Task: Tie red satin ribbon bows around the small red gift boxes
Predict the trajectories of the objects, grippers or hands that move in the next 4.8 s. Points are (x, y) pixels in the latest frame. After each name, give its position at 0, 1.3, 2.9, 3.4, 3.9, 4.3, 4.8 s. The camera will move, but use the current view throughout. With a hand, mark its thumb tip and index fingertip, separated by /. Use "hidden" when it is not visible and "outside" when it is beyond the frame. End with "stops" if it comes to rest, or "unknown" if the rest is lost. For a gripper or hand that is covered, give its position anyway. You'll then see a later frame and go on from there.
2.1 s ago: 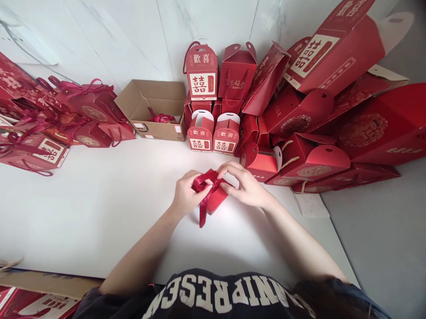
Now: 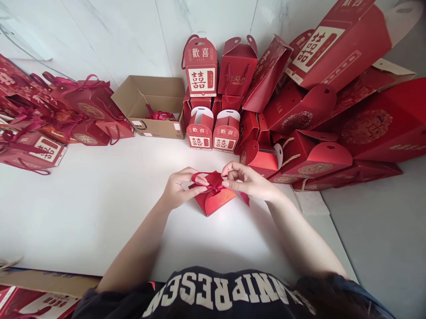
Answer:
small red gift box: (214, 195) (209, 188) (202, 186) (207, 179) (206, 180) stops
red satin ribbon: (214, 187) (210, 185) (202, 179) (208, 176) (204, 175) stops
left hand: (206, 188)/(206, 186) (191, 175)/(185, 181) (176, 165)/(169, 180) (184, 166)/(189, 164) (191, 170)/(190, 161) (191, 170)/(190, 162) (177, 161)/(183, 161)
right hand: (224, 183)/(225, 179) (225, 188)/(224, 183) (223, 180)/(236, 187) (227, 172)/(224, 173) (219, 176)/(219, 157) (214, 174)/(212, 157) (220, 174)/(227, 185)

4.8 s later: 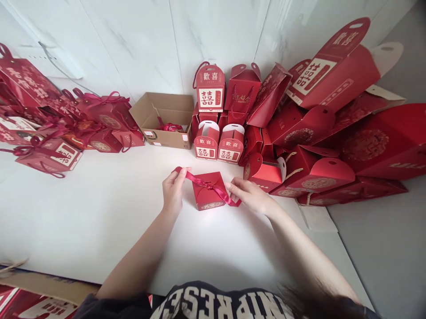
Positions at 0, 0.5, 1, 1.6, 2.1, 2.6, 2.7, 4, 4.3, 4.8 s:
small red gift box: (210, 191) (210, 192) (213, 197) (212, 201) (215, 197) (219, 195) (219, 195) (219, 204) (218, 204) (218, 200)
red satin ribbon: (209, 185) (209, 186) (210, 191) (213, 195) (213, 192) (217, 189) (218, 192) (217, 200) (216, 200) (217, 195)
left hand: (185, 170)/(190, 169) (183, 171)/(179, 185) (170, 177)/(164, 165) (204, 194)/(187, 202) (202, 189)/(196, 200) (207, 188)/(199, 198) (208, 191)/(200, 201) (211, 202)/(197, 207) (208, 199)/(197, 208) (206, 194)/(198, 206)
right hand: (226, 184)/(232, 194) (236, 200)/(246, 204) (236, 197)/(243, 204) (228, 195)/(235, 205) (228, 202)/(236, 209) (229, 190)/(240, 201) (230, 190)/(239, 200) (224, 195)/(227, 199) (226, 196)/(232, 200) (228, 188)/(232, 196)

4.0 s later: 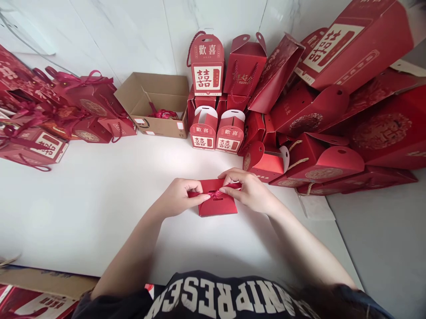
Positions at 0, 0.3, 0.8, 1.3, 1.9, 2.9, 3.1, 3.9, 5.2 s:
left hand: (208, 196)/(194, 201) (205, 193)/(194, 202) (203, 187)/(195, 199) (204, 183)/(194, 194) (199, 188)/(190, 198) (209, 188)/(210, 194) (208, 186)/(209, 192) (212, 195)/(214, 192) (212, 193)/(201, 191)
right hand: (223, 188)/(225, 192) (224, 189)/(230, 193) (226, 180)/(230, 189) (224, 173)/(224, 180) (225, 183)/(235, 191) (223, 187)/(230, 193) (228, 190)/(232, 197) (218, 195)/(209, 195) (215, 186)/(214, 194)

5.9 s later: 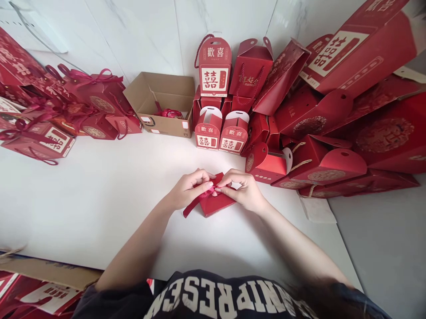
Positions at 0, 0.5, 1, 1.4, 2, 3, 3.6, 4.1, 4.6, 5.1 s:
left hand: (212, 184)/(206, 190) (215, 190)/(209, 187) (213, 197)/(216, 184) (191, 178)/(191, 187) (205, 188)/(192, 198) (199, 197)/(191, 204) (216, 196)/(220, 199) (218, 189)/(220, 189) (215, 189)/(215, 189) (215, 190)/(218, 186)
right hand: (219, 189)/(218, 189) (221, 194)/(216, 196) (223, 184)/(221, 184) (242, 177)/(238, 178) (225, 202)/(233, 204) (230, 183)/(239, 184) (227, 181)/(237, 183) (226, 181)/(235, 184) (229, 183)/(235, 190) (226, 189)/(219, 190)

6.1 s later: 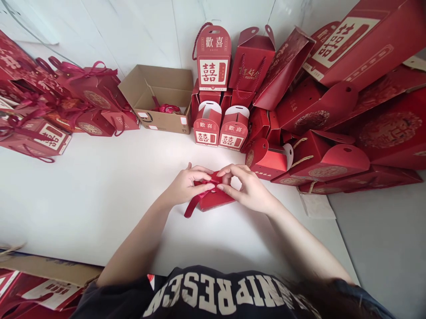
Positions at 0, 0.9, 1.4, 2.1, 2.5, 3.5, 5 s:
left hand: (213, 186)/(214, 188) (212, 184)/(204, 186) (211, 180)/(206, 187) (212, 190)/(215, 186) (213, 193)/(214, 190) (202, 184)/(204, 182) (207, 187)/(200, 193)
right hand: (219, 187)/(216, 181) (216, 186)/(216, 182) (220, 188)/(217, 192) (222, 187)/(220, 190) (217, 191)/(219, 188) (228, 184)/(225, 176) (227, 181)/(236, 186)

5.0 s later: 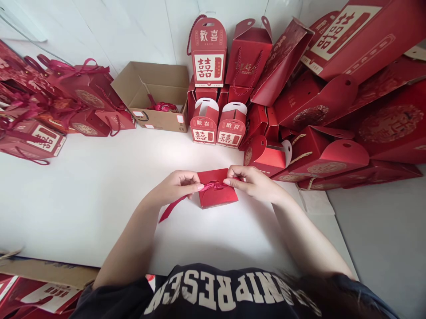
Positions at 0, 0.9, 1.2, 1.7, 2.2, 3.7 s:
left hand: (204, 186)/(198, 193) (215, 186)/(217, 192) (215, 187)/(216, 190) (216, 192)/(216, 191) (217, 191)/(214, 193) (212, 181)/(206, 188)
right hand: (225, 180)/(234, 185) (226, 181)/(238, 182) (227, 181)/(237, 184) (225, 190)/(220, 192) (218, 191)/(208, 190) (219, 191)/(216, 194)

